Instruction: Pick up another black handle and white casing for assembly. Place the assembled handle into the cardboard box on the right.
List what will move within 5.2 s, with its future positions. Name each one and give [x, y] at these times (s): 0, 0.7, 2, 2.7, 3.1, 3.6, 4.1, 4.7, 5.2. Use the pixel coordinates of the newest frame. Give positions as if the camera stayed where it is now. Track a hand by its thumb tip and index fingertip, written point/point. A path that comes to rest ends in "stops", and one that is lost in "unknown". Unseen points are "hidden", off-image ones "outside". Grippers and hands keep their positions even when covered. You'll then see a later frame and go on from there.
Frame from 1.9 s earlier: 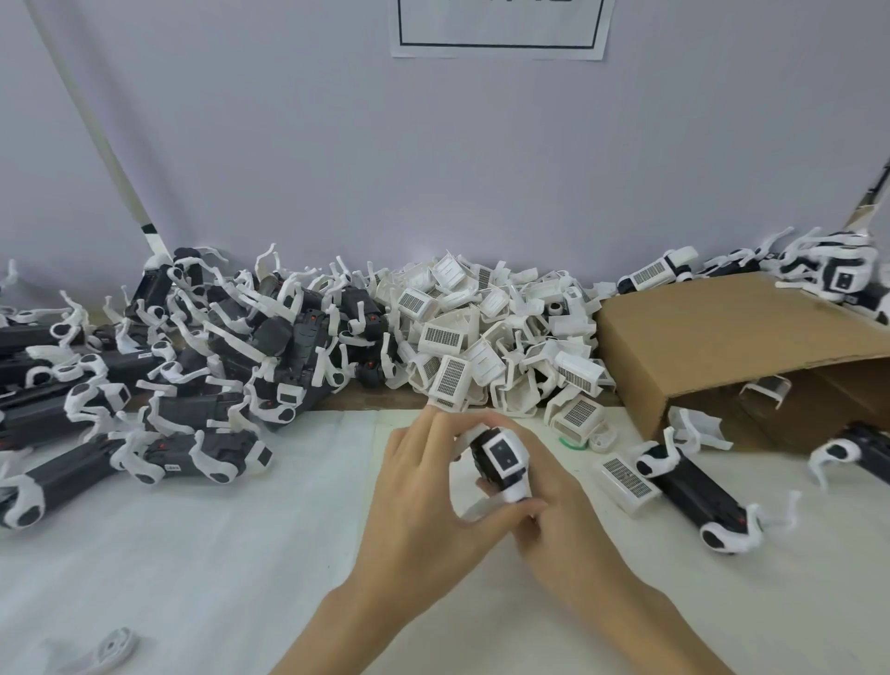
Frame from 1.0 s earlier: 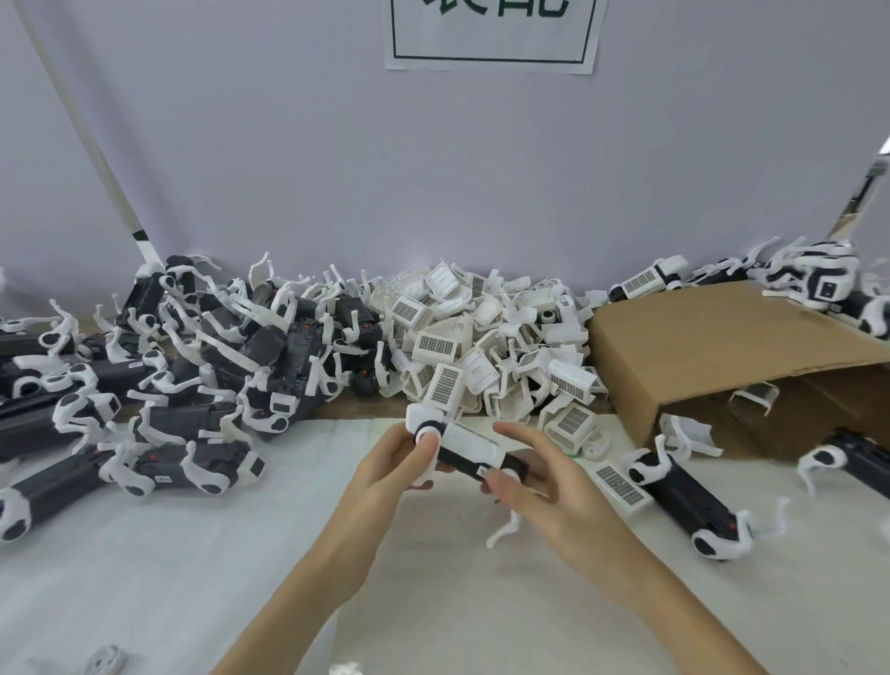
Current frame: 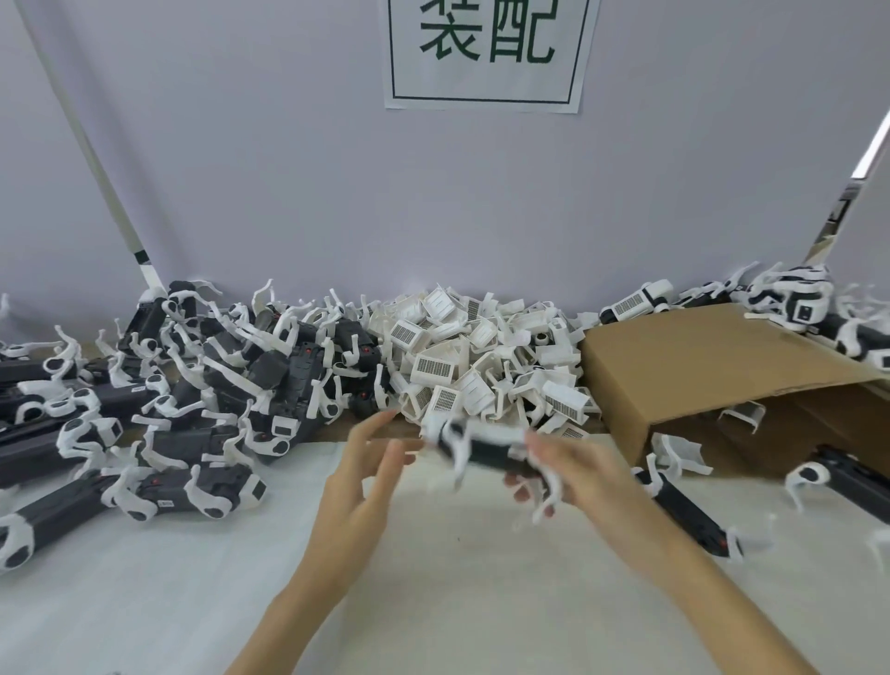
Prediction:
black handle with white legs: [356, 345] [359, 345] [489, 464] [493, 463] [505, 467] [479, 463] [472, 475] [478, 461] [472, 462]
left hand: [401, 449]/[403, 415] [423, 384]/[402, 336] [465, 486]/[424, 411] [465, 501]/[454, 425] [448, 502]/[448, 437] [447, 465]/[457, 452] [465, 502]/[451, 427] [476, 516]/[447, 422] [466, 485]/[478, 452]
right hand: [520, 443]/[508, 444] [559, 433]/[524, 437] [531, 441]/[504, 437] [551, 433]/[510, 431] [533, 454]/[511, 446] [509, 470]/[503, 446] [489, 507]/[495, 432] [490, 500]/[509, 445] [477, 511]/[471, 458]

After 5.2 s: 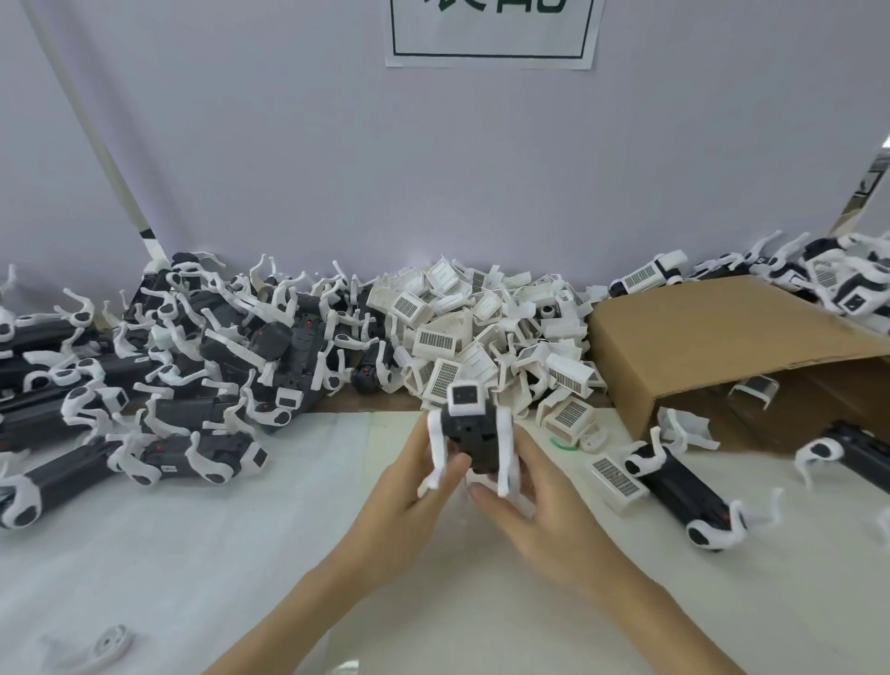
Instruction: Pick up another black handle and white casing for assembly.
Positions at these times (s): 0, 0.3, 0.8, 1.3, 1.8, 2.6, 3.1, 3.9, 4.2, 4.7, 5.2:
black handle with white legs: [470, 431] [482, 440] [485, 447] [475, 454] [468, 443] [439, 460] [430, 452] [414, 455] [419, 456] [433, 460] [435, 450]
white casing with grille: [442, 380] [442, 380] [442, 380] [442, 380] [442, 380] [442, 380] [442, 380] [446, 365] [459, 398] [439, 446] [440, 435]
left hand: [463, 454]/[476, 422] [417, 399]/[464, 403] [432, 403]/[461, 431] [461, 482]/[452, 407] [443, 453]/[444, 434] [371, 390]/[431, 423] [376, 397]/[408, 409] [378, 407]/[384, 444] [385, 408]/[391, 445] [387, 411]/[406, 441] [434, 441]/[422, 410]
right hand: [474, 480]/[469, 427] [504, 474]/[486, 440] [496, 476]/[491, 435] [488, 484]/[494, 419] [495, 453]/[508, 399] [454, 509]/[477, 416] [453, 487]/[470, 418] [446, 370]/[447, 348] [478, 392]/[455, 392] [442, 449]/[428, 427] [444, 470]/[439, 416]

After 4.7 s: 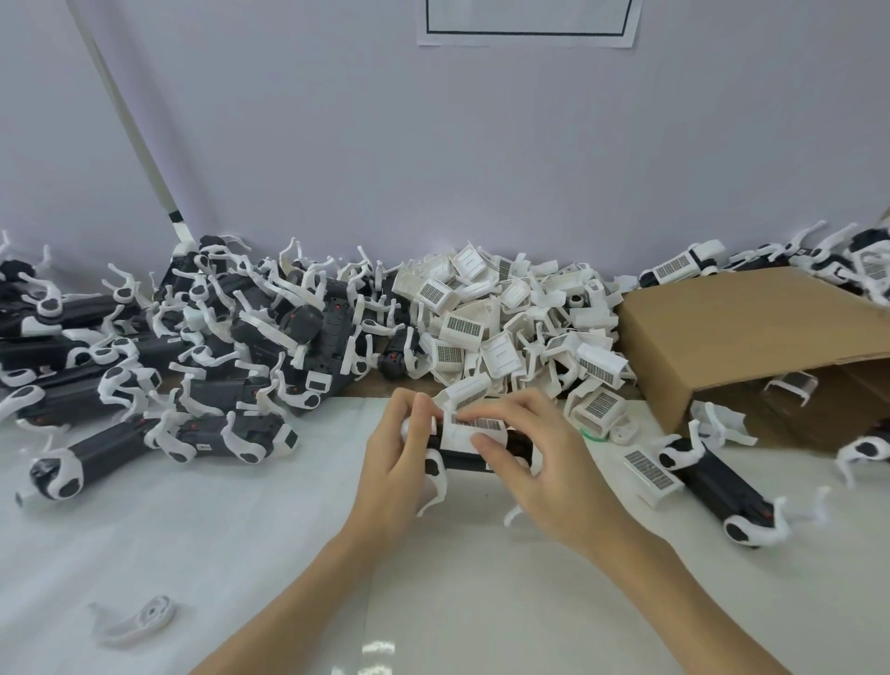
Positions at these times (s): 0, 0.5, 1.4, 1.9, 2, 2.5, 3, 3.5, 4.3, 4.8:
black handle with white legs: [467, 447] [470, 437] [488, 437] [481, 433] [484, 436] [482, 444] [483, 446] [466, 433] [482, 421] [494, 427]
white casing with grille: [474, 433] [474, 422] [496, 424] [487, 439] [490, 443] [485, 456] [489, 454] [475, 436] [490, 413] [507, 424]
left hand: [422, 396]/[440, 427] [470, 428]/[456, 397] [484, 453]/[499, 417] [474, 433]/[457, 385] [479, 437]/[464, 388] [475, 434]/[470, 394] [481, 442]/[474, 398] [455, 412]/[444, 392] [460, 415]/[453, 394] [445, 393]/[471, 397]
right hand: [477, 436]/[463, 413] [477, 457]/[473, 403] [520, 412]/[496, 428] [481, 455]/[493, 414] [484, 455]/[484, 416] [482, 457]/[482, 435] [477, 472]/[482, 438] [482, 471]/[477, 409] [493, 450]/[491, 405] [491, 451]/[490, 395]

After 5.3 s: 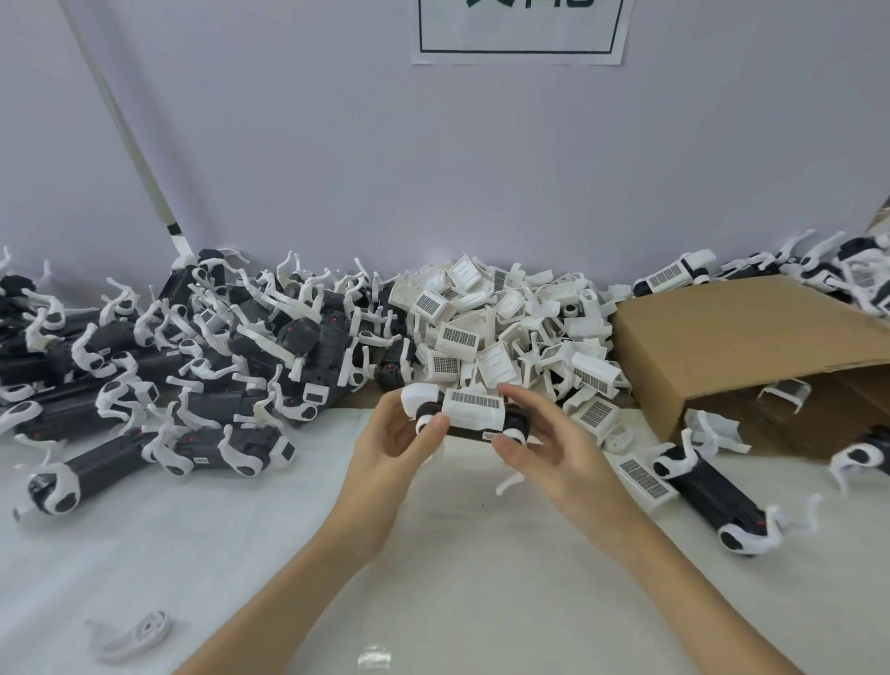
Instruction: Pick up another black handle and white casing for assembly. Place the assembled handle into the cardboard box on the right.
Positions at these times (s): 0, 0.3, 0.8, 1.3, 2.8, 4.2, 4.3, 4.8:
black handle with white legs: [467, 415] [476, 431] [744, 191] [790, 254] stops
white casing with grille: [474, 408] [482, 430] hidden hidden hidden hidden hidden hidden
black handle with white legs: [392, 367] [392, 367] [392, 367] [392, 367] [448, 407] [513, 425] [508, 424] [493, 434]
left hand: [448, 422]/[443, 396] [456, 462]/[447, 401] [421, 405]/[451, 419] [446, 401]/[433, 363] [404, 421]/[398, 389] [456, 426]/[446, 393] [491, 463]/[471, 401] [472, 449]/[458, 423]
right hand: [492, 441]/[497, 388] [496, 480]/[497, 405] [757, 268]/[631, 307] [589, 397]/[558, 398] [520, 413]/[492, 413] [539, 426]/[529, 396] [535, 425]/[523, 395] [535, 427]/[524, 404]

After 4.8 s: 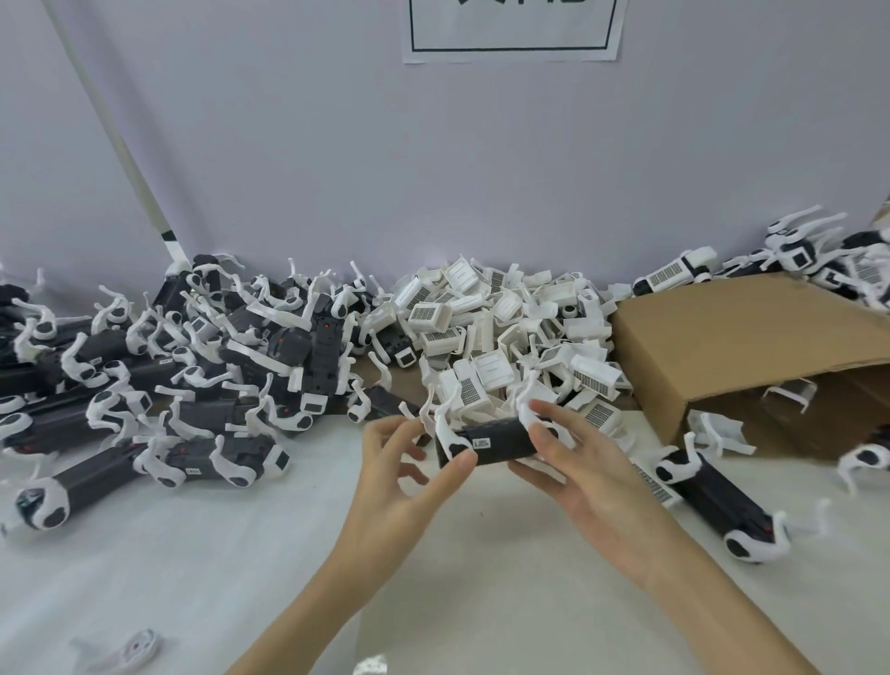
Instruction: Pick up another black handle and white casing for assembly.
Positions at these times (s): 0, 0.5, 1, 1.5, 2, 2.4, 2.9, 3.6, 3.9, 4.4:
black handle with white legs: [489, 441] [490, 448] [496, 475] [536, 481] [528, 481] [486, 435] [488, 438] [481, 455] [451, 470] [419, 488]
left hand: [468, 458]/[454, 430] [467, 468]/[463, 420] [454, 450]/[448, 430] [532, 531]/[493, 433] [521, 531]/[514, 452] [456, 460]/[486, 452] [465, 445]/[475, 427] [463, 459]/[457, 428] [416, 452]/[425, 444] [322, 398]/[371, 453]
right hand: [532, 433]/[522, 408] [522, 463]/[519, 412] [521, 428]/[506, 416] [605, 411]/[574, 404] [583, 408]/[559, 407] [531, 427]/[498, 413] [483, 467]/[501, 418] [495, 480]/[498, 408] [476, 522]/[484, 435] [441, 543]/[452, 446]

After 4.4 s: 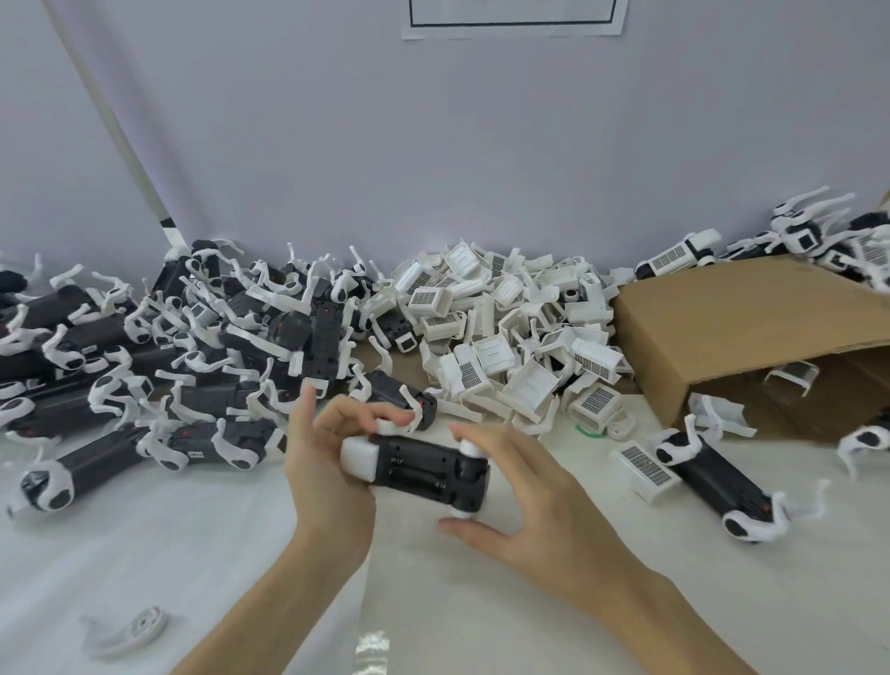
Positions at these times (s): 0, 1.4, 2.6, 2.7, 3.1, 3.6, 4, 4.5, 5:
black handle with white legs: [420, 469] [488, 457] [492, 464] [496, 467] [481, 455] [482, 451] [483, 448] [488, 448] [475, 448]
white casing with grille: [528, 388] [529, 392] [531, 417] [514, 440] [491, 433] [487, 437] [489, 435] [493, 458] [477, 457]
left hand: [322, 381]/[371, 435] [496, 492]/[468, 442] [492, 500]/[469, 418] [498, 505]/[472, 417] [475, 459]/[467, 408] [471, 445]/[466, 415] [469, 453]/[476, 425] [479, 477]/[451, 407] [454, 448]/[458, 413]
right hand: [442, 522]/[453, 428] [567, 416]/[545, 390] [509, 428]/[505, 389] [496, 440]/[483, 411] [487, 476]/[476, 408] [488, 465]/[493, 419] [476, 472]/[484, 419] [480, 473]/[502, 435] [481, 461]/[491, 430]

